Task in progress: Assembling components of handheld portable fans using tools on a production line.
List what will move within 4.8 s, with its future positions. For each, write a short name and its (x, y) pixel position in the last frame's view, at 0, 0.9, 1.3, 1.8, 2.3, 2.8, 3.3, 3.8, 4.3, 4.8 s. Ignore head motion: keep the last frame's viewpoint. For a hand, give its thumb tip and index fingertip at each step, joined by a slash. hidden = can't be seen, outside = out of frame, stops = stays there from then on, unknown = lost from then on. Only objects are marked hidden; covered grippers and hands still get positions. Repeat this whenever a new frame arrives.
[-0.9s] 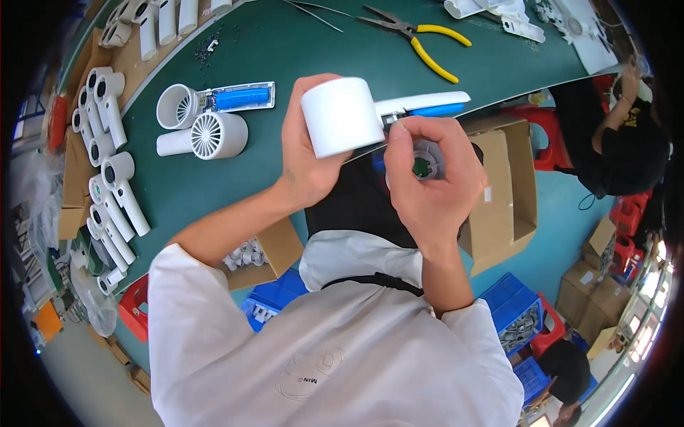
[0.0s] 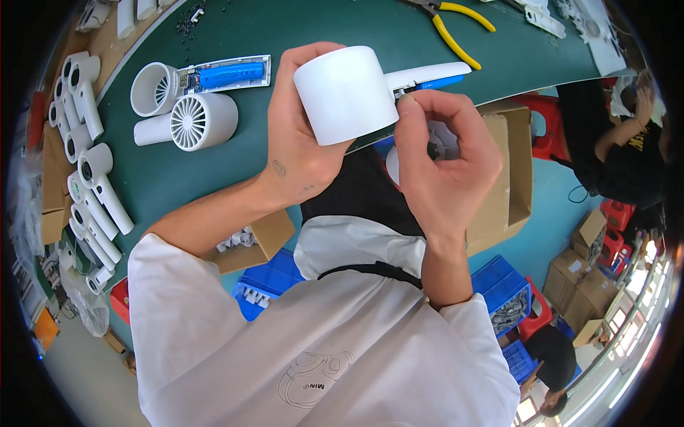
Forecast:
white fan body with round grille and exposed blue battery: (376, 91) (377, 94) (377, 94) (377, 92) (432, 89) outside outside outside stops
white cylindrical motor housing with fan blades: (425, 153) (419, 146) (416, 147) (411, 145) (414, 167) (426, 7) (401, 40) outside outside outside
left hand: (367, 115)/(344, 48) (367, 119)/(348, 58) (365, 119)/(347, 59) (364, 119)/(345, 60) (397, 126)/outside outside (342, 7)/(319, 2) outside outside (336, 3)/outside
right hand: (406, 103)/(412, 102) (401, 110)/(412, 104) (402, 109)/(410, 104) (401, 102)/(407, 98) (458, 67)/(448, 40) outside outside (371, 15)/outside (366, 25)/outside (385, 10)/outside

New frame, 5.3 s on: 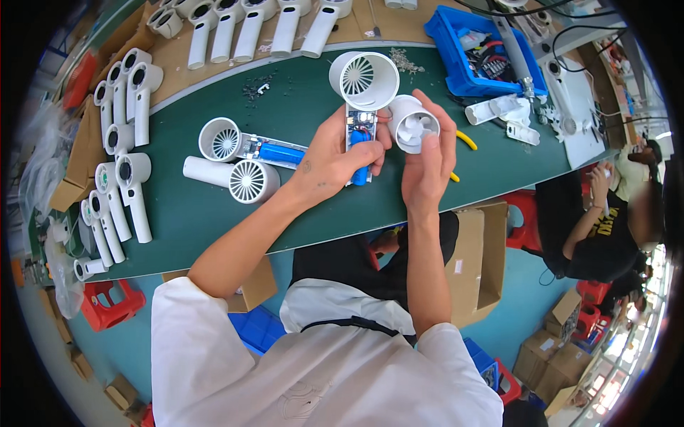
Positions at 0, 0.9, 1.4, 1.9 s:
right hand: (423, 136)/(429, 100) (421, 127)/(423, 107) (428, 134)/(418, 107) (427, 130)/(418, 110)

